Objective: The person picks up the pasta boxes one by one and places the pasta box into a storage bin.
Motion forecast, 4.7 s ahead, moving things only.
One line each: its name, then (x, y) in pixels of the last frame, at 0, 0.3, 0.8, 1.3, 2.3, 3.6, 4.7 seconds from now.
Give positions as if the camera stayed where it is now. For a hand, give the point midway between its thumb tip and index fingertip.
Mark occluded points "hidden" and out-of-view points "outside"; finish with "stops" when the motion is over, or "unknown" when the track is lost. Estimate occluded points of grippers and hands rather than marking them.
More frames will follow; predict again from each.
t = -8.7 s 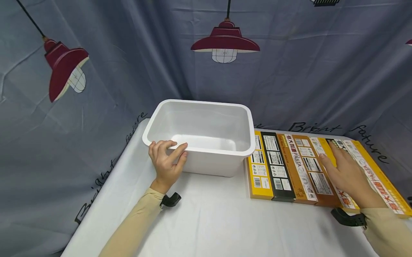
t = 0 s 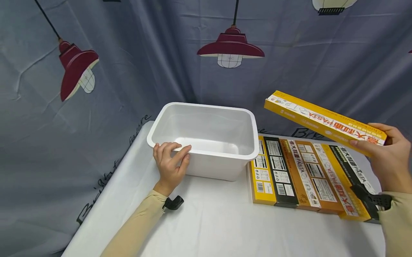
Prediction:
yellow pasta box: (325, 121) (303, 117) (261, 115) (230, 117) (203, 125) (202, 132) (203, 137)
right hand: (366, 133) (344, 125) (297, 118) (264, 114) (227, 115) (227, 126) (230, 134)

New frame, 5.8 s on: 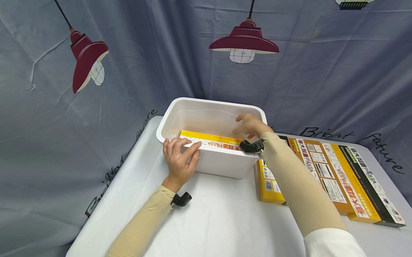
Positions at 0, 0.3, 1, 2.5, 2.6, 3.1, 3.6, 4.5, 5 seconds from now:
black pasta box: (369, 183) (369, 183) (369, 183) (369, 183) (369, 183) (375, 182) (376, 180) (375, 180) (379, 182)
right hand: (238, 126) (239, 115) (333, 139) (401, 199) (401, 203) (402, 207) (401, 209) (405, 214) unknown

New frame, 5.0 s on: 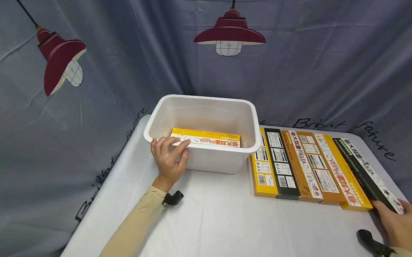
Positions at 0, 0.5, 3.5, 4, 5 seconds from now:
black pasta box: (367, 173) (371, 176) (372, 176) (374, 177) (374, 169)

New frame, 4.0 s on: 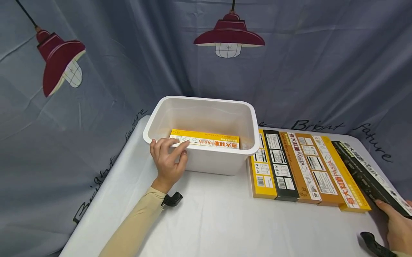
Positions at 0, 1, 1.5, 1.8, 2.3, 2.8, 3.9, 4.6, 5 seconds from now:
black pasta box: (372, 178) (371, 171) (371, 167) (359, 150) (338, 119) (284, 110) (209, 130) (201, 136) (203, 139)

